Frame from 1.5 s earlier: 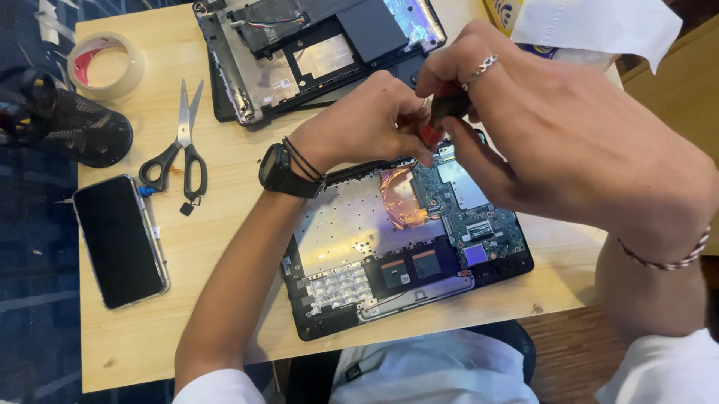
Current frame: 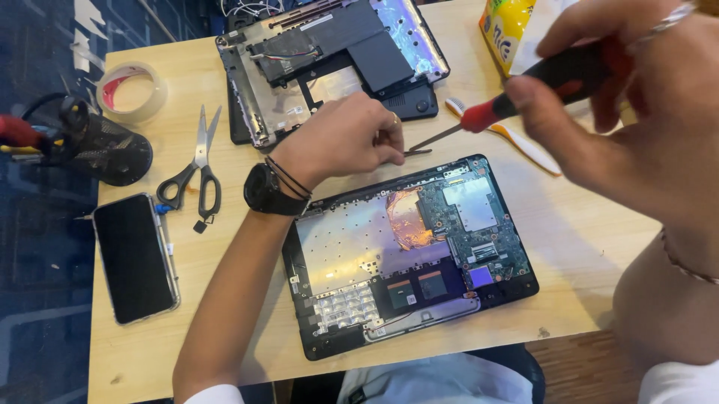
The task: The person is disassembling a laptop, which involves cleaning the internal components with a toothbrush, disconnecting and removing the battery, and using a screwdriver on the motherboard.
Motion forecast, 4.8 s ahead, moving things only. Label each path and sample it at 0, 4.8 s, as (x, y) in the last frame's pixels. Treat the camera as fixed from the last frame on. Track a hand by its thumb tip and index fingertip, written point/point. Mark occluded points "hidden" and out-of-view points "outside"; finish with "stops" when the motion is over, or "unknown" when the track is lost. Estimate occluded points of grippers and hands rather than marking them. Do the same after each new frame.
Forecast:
red and black screwdriver: (528, 95) (508, 254)
left hand: (400, 159)/(395, 160) (466, 255)/(476, 266)
right hand: (511, 83)/(559, 48) (524, 259)/(534, 240)

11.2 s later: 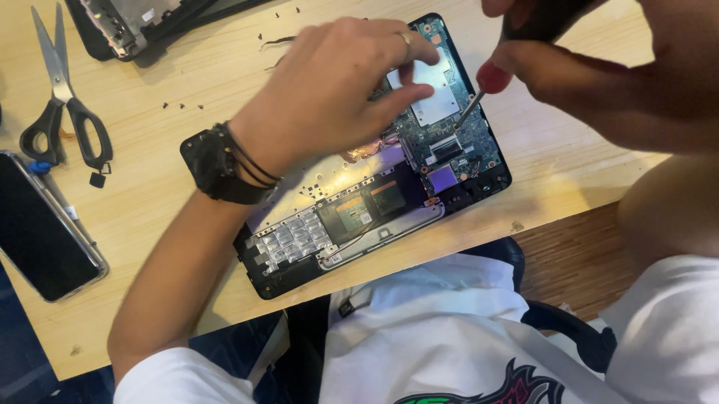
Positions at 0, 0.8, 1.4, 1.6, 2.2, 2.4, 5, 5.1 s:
red and black screwdriver: hidden (528, 70) (537, 81) (534, 75) (524, 70) (520, 68) hidden (639, 97)
left hand: (427, 88)/(425, 63) (479, 127)/(459, 114) (491, 123)/(490, 131) (496, 134)/(468, 124) (497, 135)/(473, 124) (503, 144)/(491, 109) (448, 116)/(459, 105) (450, 122)/(456, 112)

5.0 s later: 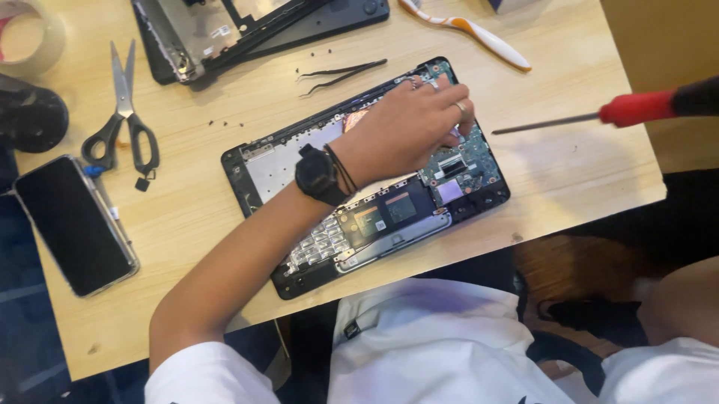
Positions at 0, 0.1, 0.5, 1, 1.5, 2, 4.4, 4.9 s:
red and black screwdriver: hidden (616, 125) (594, 117) (592, 113) (587, 108) (568, 133) hidden hidden
left hand: (457, 138)/(466, 129) (458, 143)/(464, 134) (459, 145)/(467, 139) (458, 144)/(466, 138) (474, 149)/(503, 133) (492, 150)/(491, 130) (275, 77)/(283, 66) unknown

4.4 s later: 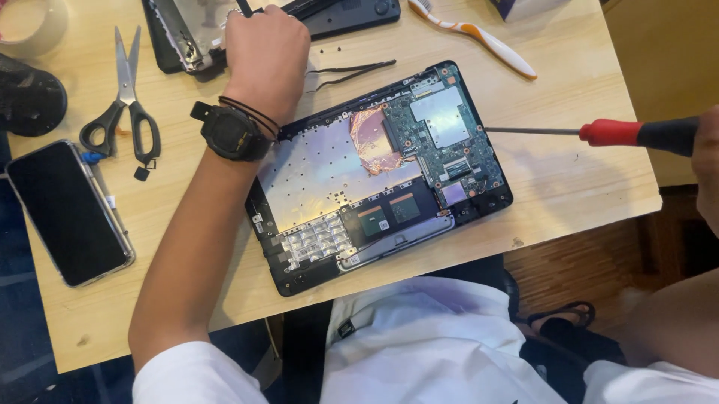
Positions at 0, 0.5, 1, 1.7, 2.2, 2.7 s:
red and black screwdriver: hidden hidden (628, 182) (625, 179) (621, 168) (606, 186)

